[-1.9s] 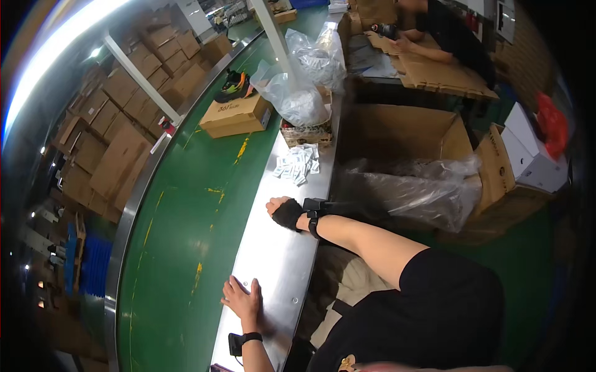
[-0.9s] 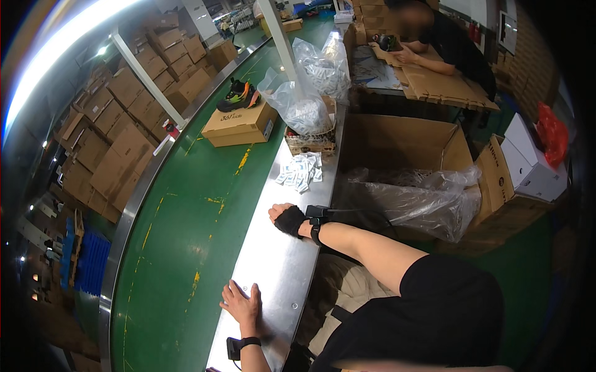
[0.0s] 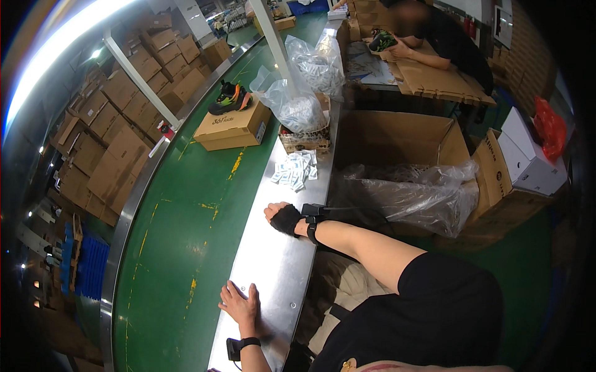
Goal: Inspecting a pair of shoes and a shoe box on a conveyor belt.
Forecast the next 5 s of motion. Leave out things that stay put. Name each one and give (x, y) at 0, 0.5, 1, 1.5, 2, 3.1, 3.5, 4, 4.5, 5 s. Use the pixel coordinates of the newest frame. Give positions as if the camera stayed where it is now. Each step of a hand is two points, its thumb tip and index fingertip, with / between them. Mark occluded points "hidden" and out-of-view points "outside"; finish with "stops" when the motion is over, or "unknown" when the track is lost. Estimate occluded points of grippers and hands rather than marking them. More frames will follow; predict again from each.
brown cardboard shoe box: (232, 128) (232, 128) (232, 128) (232, 128) (232, 128) (232, 128) (232, 128) (184, 247) (190, 268) (241, 267)
black sneaker with green and orange accents: (230, 100) (230, 100) (230, 100) (230, 100) (230, 100) (230, 100) (181, 223) (275, 190) (261, 221) hidden
left hand: (252, 287)/(228, 283) (253, 287)/(228, 283) (253, 287)/(228, 284) (253, 287)/(228, 284) (255, 286)/(230, 283) (262, 285)/(236, 282) (244, 285)/(212, 291) (216, 270)/(197, 260) (154, 298)/(136, 291) (190, 316)/(160, 304)
right hand: (267, 215)/(270, 215) (267, 216)/(270, 216) (269, 218)/(269, 215) (269, 218)/(270, 216) (270, 206)/(269, 205) (214, 223)/(208, 212) (218, 225)/(210, 209) (301, 198)/(299, 186) (259, 199)/(247, 179) (211, 229)/(186, 191)

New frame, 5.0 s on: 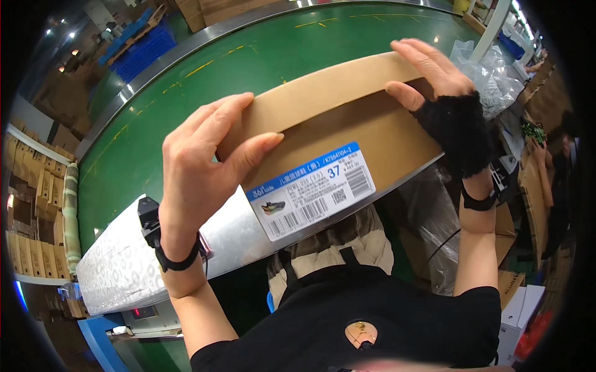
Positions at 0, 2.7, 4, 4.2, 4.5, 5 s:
brown cardboard shoe box: (331, 144) (304, 148) (308, 143) (306, 143) (305, 142) (291, 138)
left hand: (270, 140)/(247, 96) (251, 143)/(229, 101) (251, 140)/(230, 99) (250, 139)/(229, 97) (248, 137)/(228, 97) (239, 132)/(222, 96)
right hand: (393, 89)/(408, 40) (364, 87)/(373, 47) (365, 85)/(372, 46) (364, 84)/(369, 45) (363, 83)/(371, 44) (357, 85)/(370, 44)

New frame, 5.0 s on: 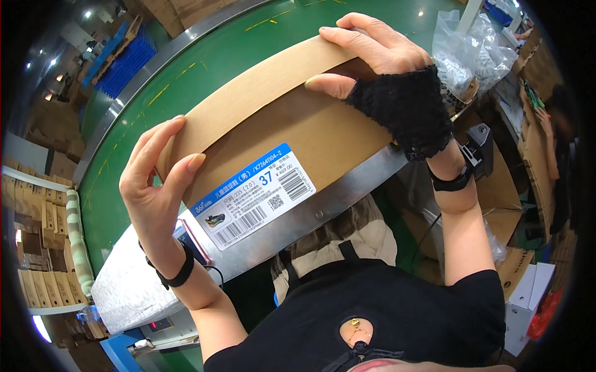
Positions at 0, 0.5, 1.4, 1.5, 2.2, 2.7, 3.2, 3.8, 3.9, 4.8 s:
brown cardboard shoe box: (275, 138) (277, 135) (282, 136) (285, 135) (275, 142) (273, 143) (273, 144) (264, 146) stops
left hand: (202, 157)/(179, 123) (198, 157)/(175, 122) (192, 158)/(171, 123) (194, 157)/(172, 121) (202, 157)/(180, 122) (202, 158)/(179, 122) (203, 158)/(180, 122) (208, 151)/(186, 116) stops
right hand: (322, 81)/(331, 31) (317, 78)/(330, 30) (315, 80)/(333, 35) (317, 81)/(334, 35) (325, 78)/(336, 31) (321, 81)/(332, 31) (323, 80)/(330, 32) (332, 71)/(333, 25) stops

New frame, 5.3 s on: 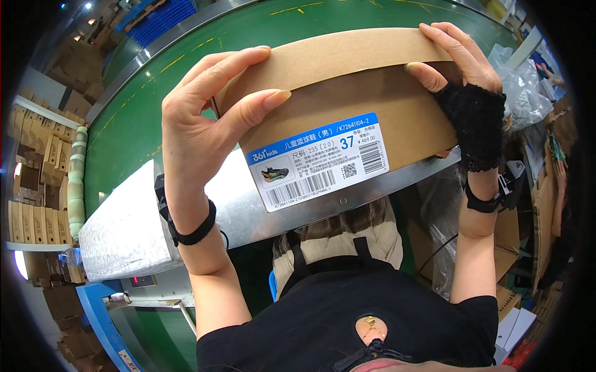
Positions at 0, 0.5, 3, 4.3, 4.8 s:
brown cardboard shoe box: (335, 114) (337, 113) (338, 115) (336, 121) (345, 122)
left hand: (284, 104)/(263, 56) (282, 103)/(261, 57) (276, 107)/(257, 59) (282, 117)/(259, 63) (291, 124)/(281, 85)

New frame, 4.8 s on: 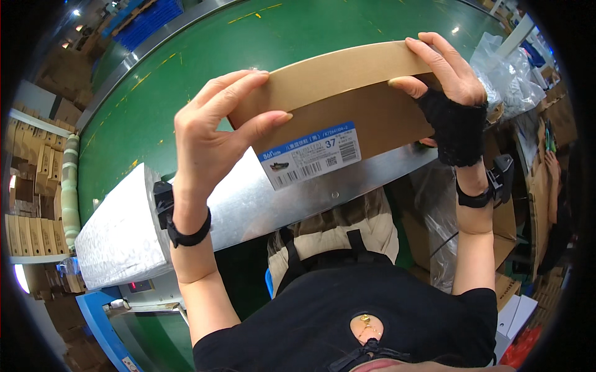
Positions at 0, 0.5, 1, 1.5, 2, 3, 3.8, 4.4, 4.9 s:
brown cardboard shoe box: (331, 110) (315, 55) (301, 43) (291, 49) (285, 55) (273, 61) (263, 67) (258, 76) (252, 80)
left hand: (277, 115)/(264, 76) (273, 47)/(246, 19) (247, 42)/(229, 17) (236, 52)/(220, 25) (231, 59)/(214, 32) (214, 69)/(199, 39) (203, 78)/(189, 46) (199, 88)/(182, 56) (195, 91)/(178, 61)
right hand: (396, 77)/(413, 43) (360, 18)/outside (349, 15)/outside (351, 20)/outside (351, 25)/outside (338, 28)/(344, 1) (330, 32)/(335, 3) (324, 36)/(329, 5) (320, 39)/(326, 8)

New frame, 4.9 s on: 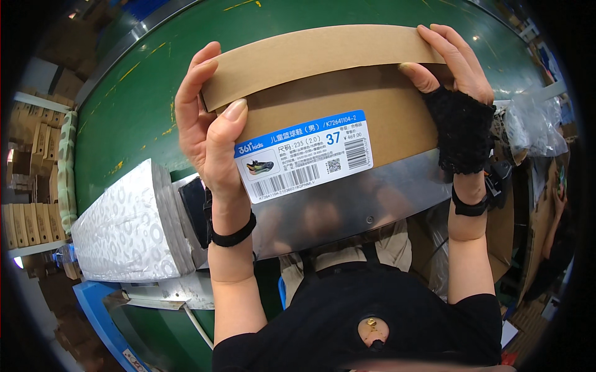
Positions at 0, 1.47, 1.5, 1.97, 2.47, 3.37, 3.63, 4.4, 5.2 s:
brown cardboard shoe box: (322, 108) (334, 130) (333, 130) (328, 133) (329, 143) (334, 154) (339, 161) (381, 195) (414, 189)
left hand: (236, 111)/(209, 58) (232, 140)/(197, 74) (232, 140)/(197, 75) (225, 142)/(186, 76) (218, 154)/(183, 79) (231, 164)/(187, 96) (243, 176)/(198, 108) (313, 222)/(301, 185) (279, 208)/(227, 120)
right hand: (406, 66)/(422, 29) (416, 78)/(438, 42) (416, 78)/(438, 43) (413, 80)/(432, 40) (417, 86)/(437, 45) (411, 94)/(439, 58) (414, 98)/(440, 62) (440, 143)/(462, 107) (485, 124)/(508, 89)

